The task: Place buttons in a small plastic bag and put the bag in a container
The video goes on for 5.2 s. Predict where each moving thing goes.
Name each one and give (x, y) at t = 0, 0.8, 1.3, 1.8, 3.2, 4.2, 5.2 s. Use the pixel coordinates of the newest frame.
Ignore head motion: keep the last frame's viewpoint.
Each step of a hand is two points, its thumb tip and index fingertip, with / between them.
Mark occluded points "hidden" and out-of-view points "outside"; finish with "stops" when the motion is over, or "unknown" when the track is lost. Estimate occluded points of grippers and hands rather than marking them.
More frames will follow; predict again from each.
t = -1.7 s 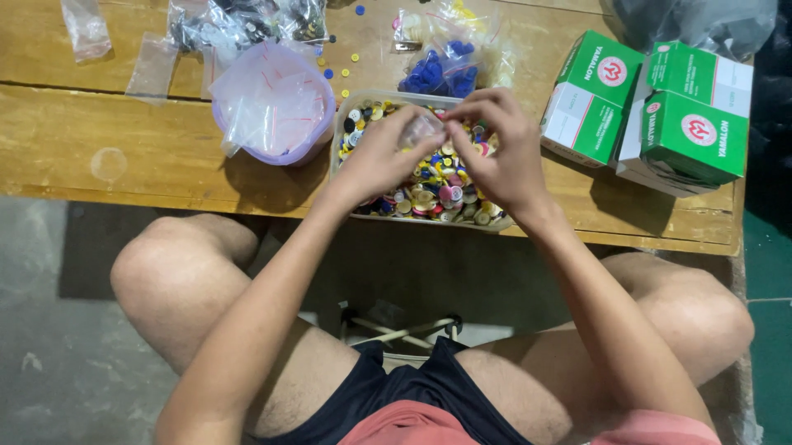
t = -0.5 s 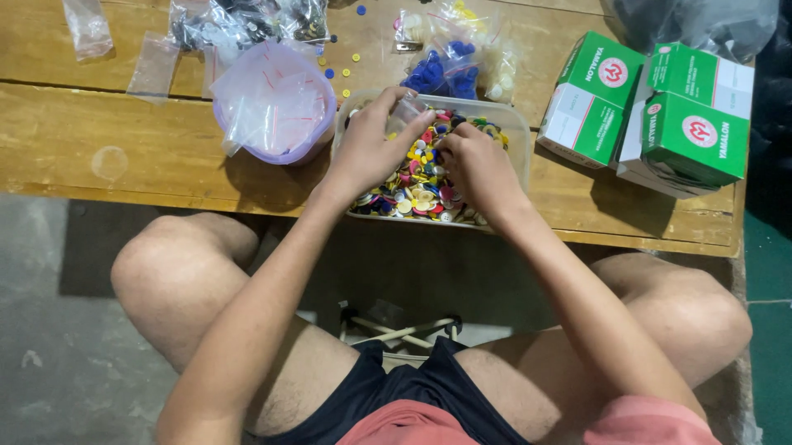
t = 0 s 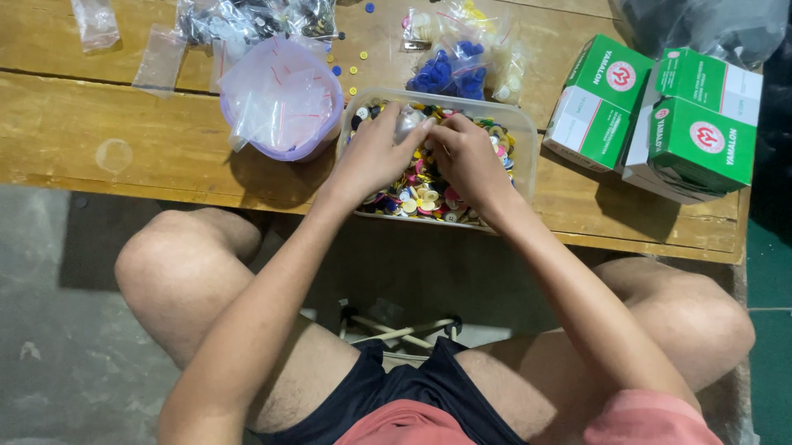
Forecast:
left hand: (430, 128)/(409, 115) (419, 146)/(412, 117) (422, 144)/(413, 118) (425, 128)/(411, 107) (413, 144)/(416, 124) (428, 141)/(425, 123) (415, 146)/(413, 125)
right hand: (437, 140)/(424, 135) (436, 140)/(430, 138) (437, 138)/(431, 140) (439, 134)/(435, 127) (438, 150)/(441, 141) (438, 141)/(433, 137) (456, 132)/(435, 133)

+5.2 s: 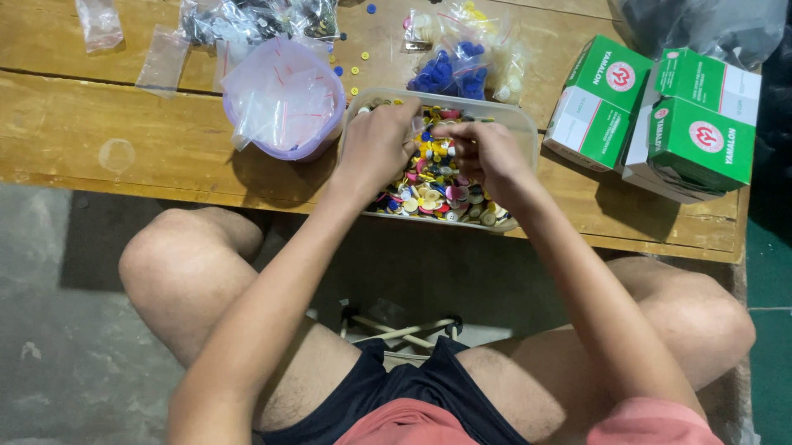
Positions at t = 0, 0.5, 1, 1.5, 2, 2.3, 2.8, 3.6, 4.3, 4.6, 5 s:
small clear plastic bag: (413, 126) (405, 129) (410, 136) (413, 117) (410, 132) (415, 143) (415, 140) (406, 118) (406, 124) (425, 136) (408, 142)
left hand: (414, 144)/(412, 124) (412, 151)/(408, 123) (413, 150)/(410, 129) (443, 134)/(434, 117) (417, 136)/(419, 126) (414, 152)/(422, 141) (423, 145)/(424, 147) (432, 119)/(432, 116) (430, 131)/(432, 129) (463, 137)/(467, 130) (417, 149)/(422, 141)
right hand: (455, 131)/(434, 132) (433, 151)/(423, 143) (437, 150)/(430, 143) (458, 114)/(434, 127) (434, 145)/(430, 140) (443, 153)/(437, 145) (453, 154)/(454, 149) (464, 130)/(447, 135) (441, 138)/(441, 131) (467, 126)/(451, 133) (471, 109)/(489, 136)

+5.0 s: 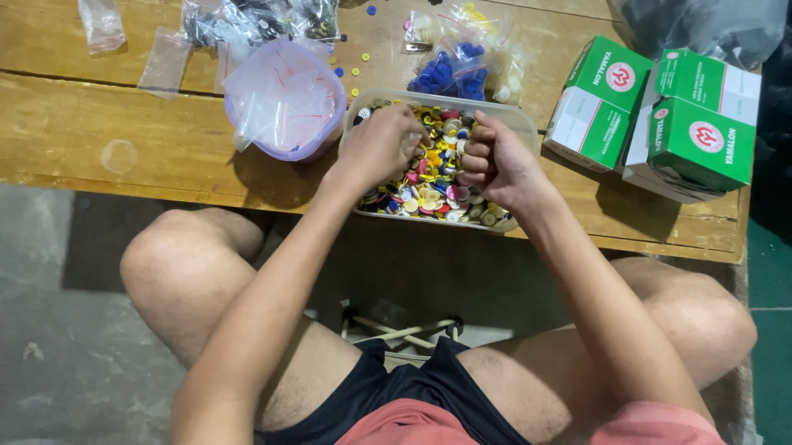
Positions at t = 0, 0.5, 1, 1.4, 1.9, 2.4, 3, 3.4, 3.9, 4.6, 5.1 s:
small clear plastic bag: (410, 145) (411, 145) (413, 125) (404, 118) (420, 139) (425, 144) (430, 136) (407, 123) (408, 148) (410, 151) (407, 134)
left hand: (419, 152)/(424, 144) (418, 151)/(426, 146) (445, 136)/(448, 128) (444, 133)/(445, 116) (431, 144)/(434, 138) (428, 142)/(430, 135) (461, 130)/(458, 131) (437, 123)/(429, 124) (410, 157)/(417, 145) (413, 162)/(416, 151) (424, 140)/(424, 140)
right hand: (473, 112)/(491, 139) (465, 117)/(470, 139) (450, 123)/(452, 148) (480, 115)/(475, 126) (448, 152)/(442, 151) (452, 150)/(452, 145) (481, 127)/(463, 142) (479, 118)/(479, 138) (435, 166)/(429, 159) (482, 127)/(477, 141) (454, 141)/(434, 142)

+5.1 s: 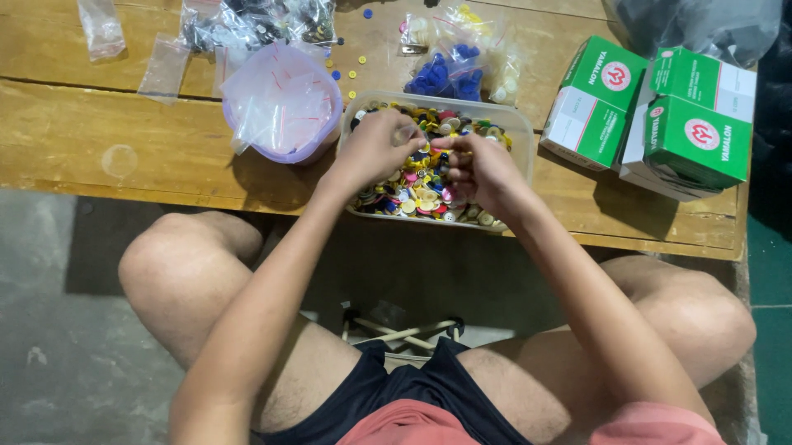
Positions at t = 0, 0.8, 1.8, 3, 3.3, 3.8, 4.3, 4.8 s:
small clear plastic bag: (405, 135) (401, 120) (416, 139) (425, 149) (427, 147) (416, 130) (412, 126) (404, 119)
handful of yellow buttons: hidden hidden hidden (461, 153) (459, 156) (466, 153) (474, 149) (474, 127)
left hand: (421, 141)/(422, 141) (438, 126)/(440, 124) (441, 145)/(445, 136) (447, 162)/(454, 145) (454, 151)/(458, 148) (450, 137)/(435, 116) (452, 124)/(432, 112) (450, 122)/(427, 102)
right hand: (451, 142)/(432, 143) (446, 126)/(437, 141) (446, 127)/(443, 150) (477, 121)/(440, 128) (466, 128)/(438, 126) (474, 110)/(481, 162) (479, 132)/(448, 133) (486, 142)/(453, 108)

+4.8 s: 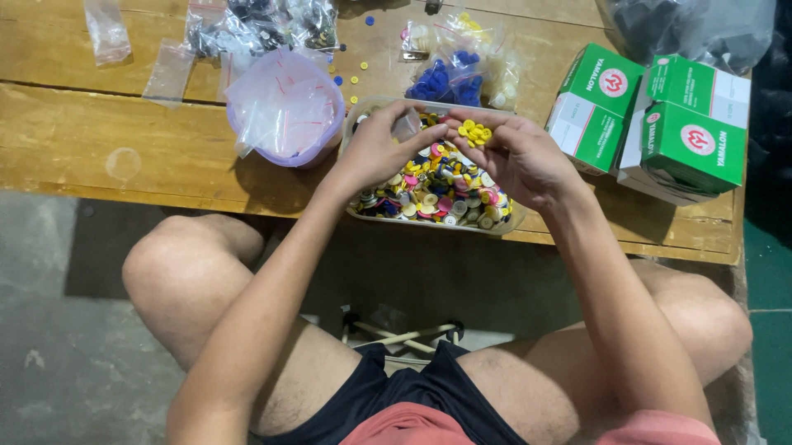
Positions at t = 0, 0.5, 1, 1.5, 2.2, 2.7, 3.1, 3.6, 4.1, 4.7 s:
small clear plastic bag: (406, 125) (416, 134) (427, 135) (426, 140) (427, 142) (432, 145) (433, 149) stops
handful of yellow buttons: (474, 132) (475, 130) (482, 123) (473, 129) (469, 133) (465, 140) (461, 142) (458, 143) (450, 150) (436, 157)
left hand: (451, 128)/(429, 108) (447, 153)/(440, 127) (453, 155)/(451, 104) (454, 163)/(447, 126) (447, 161)/(440, 133) (446, 159)/(443, 129) (446, 164)/(444, 131) (447, 166)/(441, 135) (448, 167)/(443, 139) (456, 165)/(445, 136)
right hand: (486, 147)/(453, 114) (487, 143)/(459, 110) (501, 139)/(467, 104) (491, 143)/(455, 108) (481, 146)/(450, 116) (473, 149)/(449, 123) (474, 149)/(455, 126) (468, 147)/(451, 127) (460, 148)/(449, 129) (462, 140)/(448, 123)

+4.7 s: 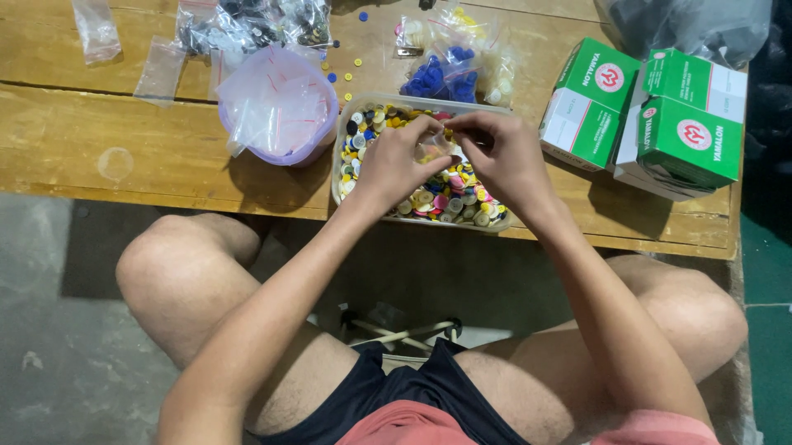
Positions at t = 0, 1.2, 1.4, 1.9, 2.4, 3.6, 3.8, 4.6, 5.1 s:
small clear plastic bag: (433, 147) (445, 143) (445, 141) (433, 127) (434, 128) (394, 96) (391, 98) (405, 124) (405, 125)
left hand: (452, 163)/(441, 134) (455, 161)/(459, 129) (463, 160)/(463, 127) (455, 123)/(449, 86) (458, 138)/(442, 65) (414, 86)/(405, 65) (413, 84)/(407, 78) (420, 134)/(404, 119) (426, 139)/(419, 119)
right hand: (457, 138)/(443, 120) (455, 121)/(428, 105) (463, 119)/(435, 96) (432, 160)/(449, 101) (435, 158)/(436, 130) (462, 170)/(457, 164) (464, 148)/(469, 145) (421, 176)/(418, 171) (428, 144)/(425, 128)

